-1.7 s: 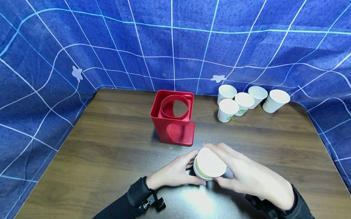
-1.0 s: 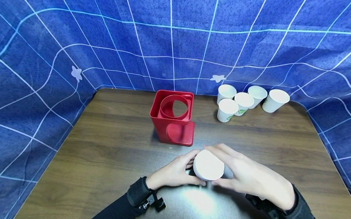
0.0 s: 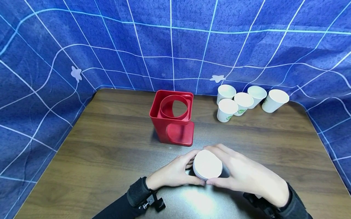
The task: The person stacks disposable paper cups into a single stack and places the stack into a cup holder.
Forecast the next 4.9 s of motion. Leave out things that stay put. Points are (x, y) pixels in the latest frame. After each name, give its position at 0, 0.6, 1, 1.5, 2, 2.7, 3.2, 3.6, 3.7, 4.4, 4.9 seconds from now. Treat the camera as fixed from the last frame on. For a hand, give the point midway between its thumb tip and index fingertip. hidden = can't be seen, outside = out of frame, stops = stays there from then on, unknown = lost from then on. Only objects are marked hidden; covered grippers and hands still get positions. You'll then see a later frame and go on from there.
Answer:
right hand: (200, 166) (199, 167) (200, 167) (199, 167) (200, 167) (214, 151) (226, 133) (230, 122) (232, 119) (227, 119) (226, 115)

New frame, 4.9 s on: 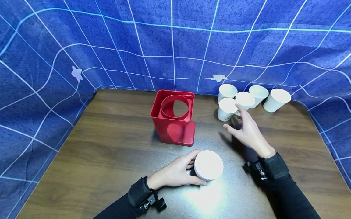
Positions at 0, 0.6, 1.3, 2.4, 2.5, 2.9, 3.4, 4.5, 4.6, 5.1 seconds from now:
white paper cup with green print: (227, 109) (224, 109) (222, 109) (226, 117) (226, 120) (228, 125) (230, 126) (237, 134) (238, 136) (233, 149)
right hand: (227, 114) (224, 106) (220, 105) (223, 114) (224, 116) (227, 121) (229, 124) (236, 134) (237, 135) (229, 148)

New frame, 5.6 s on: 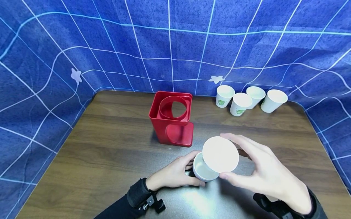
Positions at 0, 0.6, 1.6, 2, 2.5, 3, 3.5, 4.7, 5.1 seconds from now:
white paper cup with green print: (219, 155) (213, 161) (209, 163) (209, 165) stops
right hand: (218, 156) (211, 161) (206, 163) (204, 166) (206, 167) (206, 167) (207, 167) (240, 134) (248, 124)

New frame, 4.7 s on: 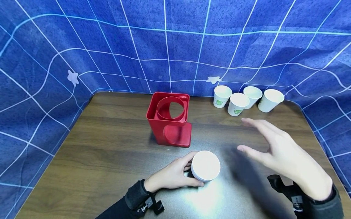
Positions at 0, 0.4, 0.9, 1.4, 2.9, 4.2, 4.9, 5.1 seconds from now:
white paper cup with green print: (271, 100) (271, 100) (271, 100) (271, 100) (269, 99) (277, 105) (266, 112) (261, 114)
right hand: (237, 134) (245, 123) (250, 112) (261, 105) (271, 94) (277, 102) (266, 110) (261, 113)

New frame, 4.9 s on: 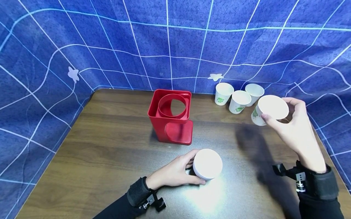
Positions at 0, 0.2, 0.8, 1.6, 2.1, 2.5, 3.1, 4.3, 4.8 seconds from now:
white paper cup with green print: (270, 110) (265, 112) (252, 120) (240, 137) (227, 145) (221, 151) (217, 156) (211, 161) (210, 161)
right hand: (269, 108) (264, 111) (251, 120) (238, 138) (225, 148) (219, 153) (215, 157) (207, 162) (206, 162)

